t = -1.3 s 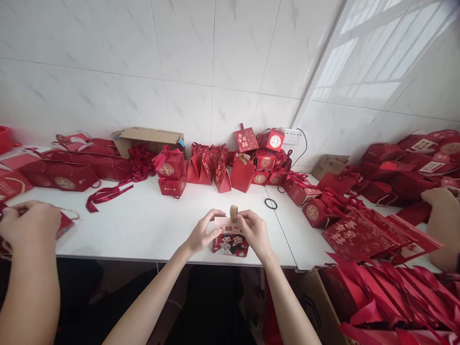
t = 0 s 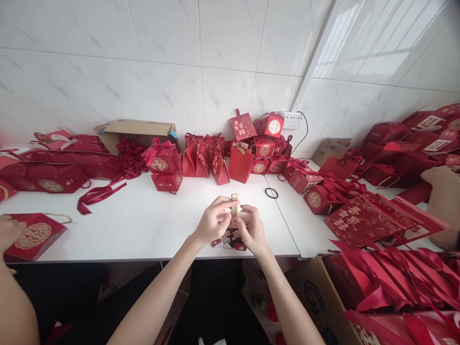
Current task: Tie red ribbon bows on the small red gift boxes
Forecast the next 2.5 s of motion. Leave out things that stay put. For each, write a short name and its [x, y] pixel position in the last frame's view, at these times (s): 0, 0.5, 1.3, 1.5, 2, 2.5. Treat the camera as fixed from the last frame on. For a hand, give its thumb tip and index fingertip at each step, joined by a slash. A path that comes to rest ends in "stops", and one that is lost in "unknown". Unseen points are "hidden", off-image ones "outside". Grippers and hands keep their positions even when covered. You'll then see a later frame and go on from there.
red gift box with cartoon couple print and gold handle: [230, 236] [231, 235] [231, 234] [233, 232] [249, 228] [258, 241]
left hand: [231, 213]/[241, 204] [229, 211]/[239, 203] [231, 213]/[240, 205] [228, 221]/[220, 192] [241, 245]/[225, 208] [237, 223]/[239, 225]
right hand: [238, 218]/[240, 209] [237, 214]/[237, 216] [238, 212]/[239, 213] [244, 213]/[247, 209] [267, 219]/[264, 211] [272, 235]/[264, 231]

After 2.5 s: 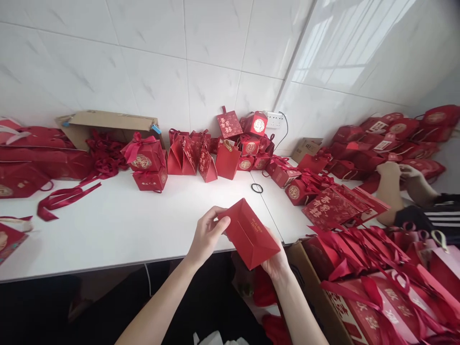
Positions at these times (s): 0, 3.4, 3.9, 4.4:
red gift box with cartoon couple print and gold handle: [248, 233] hidden [376, 178] [376, 178]
left hand: [230, 217]/[232, 219] [226, 198]/[228, 201] [167, 170]/[146, 163] [160, 164]/[121, 148]

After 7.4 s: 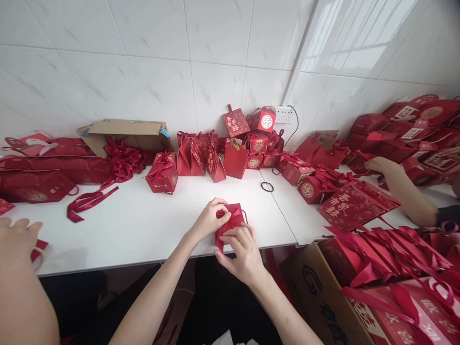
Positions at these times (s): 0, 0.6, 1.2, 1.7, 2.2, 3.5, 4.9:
left hand: [229, 213]/[227, 218] [231, 218]/[229, 219] [221, 210]/[220, 214] [147, 239]/[157, 235] [126, 241]/[148, 243] [221, 215]/[226, 210] [233, 217]/[232, 220]
right hand: [224, 244]/[223, 243] [244, 232]/[244, 246] [239, 210]/[241, 215] [240, 209]/[246, 219] [244, 209]/[249, 219] [228, 232]/[221, 234] [252, 224]/[253, 234]

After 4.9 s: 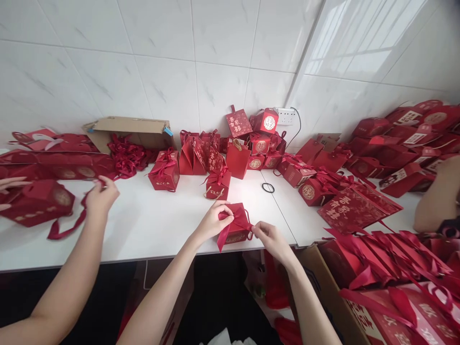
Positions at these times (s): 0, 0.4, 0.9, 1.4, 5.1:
left hand: [233, 216]/[232, 219] [218, 209]/[214, 220] [218, 211]/[215, 223] [223, 213]/[219, 221] [239, 189]/[232, 188]
right hand: [251, 223]/[252, 234] [237, 205]/[243, 214] [242, 207]/[245, 216] [238, 239]/[243, 201] [248, 266]/[243, 273]

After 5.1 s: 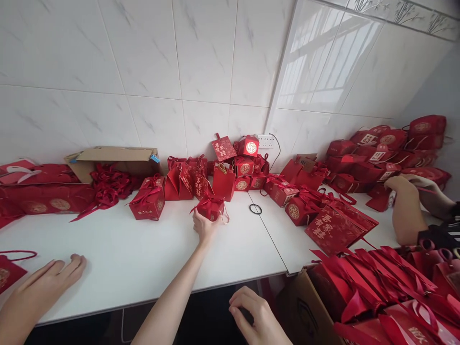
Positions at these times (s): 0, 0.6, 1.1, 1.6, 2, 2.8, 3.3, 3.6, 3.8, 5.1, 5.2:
small red gift box with ribbon bow and rope handle: [210, 209] [223, 250] [227, 249] [227, 252] [226, 253] [223, 255] [222, 258] [222, 259] [222, 260] [223, 254] [225, 254]
left hand: [226, 215]/[219, 213] [194, 287]/[190, 276] [224, 241]/[224, 244] [221, 243]/[222, 247] [222, 245]/[222, 247] [210, 240]/[205, 244] [208, 247]/[205, 258] [205, 248]/[204, 258] [205, 248]/[204, 258] [212, 240]/[215, 241] [218, 244]/[219, 248]
right hand: [234, 307]/[229, 317] [241, 274]/[238, 269] [227, 271]/[222, 266] [225, 285]/[219, 287] [239, 257]/[241, 273] [232, 236]/[233, 244] [230, 234]/[241, 247] [231, 237]/[242, 250] [232, 236]/[242, 250] [212, 274]/[205, 276] [216, 277]/[207, 279]

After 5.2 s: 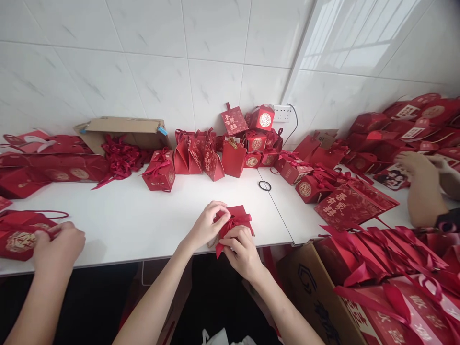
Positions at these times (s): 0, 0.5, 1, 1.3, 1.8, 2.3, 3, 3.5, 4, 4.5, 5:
left hand: [228, 213]/[229, 217] [230, 219]/[232, 223] [232, 219]/[232, 222] [234, 219]/[233, 221] [233, 217]/[233, 216] [221, 214]/[218, 223] [220, 215]/[217, 228] [223, 215]/[216, 227] [222, 214]/[216, 226] [224, 211]/[220, 222] [228, 223]/[222, 230]
right hand: [226, 241]/[218, 242] [222, 243]/[218, 248] [228, 257]/[224, 252] [246, 235]/[246, 256] [263, 219]/[264, 228] [242, 211]/[247, 221] [245, 210]/[250, 220] [231, 221]/[228, 222] [231, 252]/[225, 258] [258, 239]/[256, 237] [241, 240]/[245, 206]

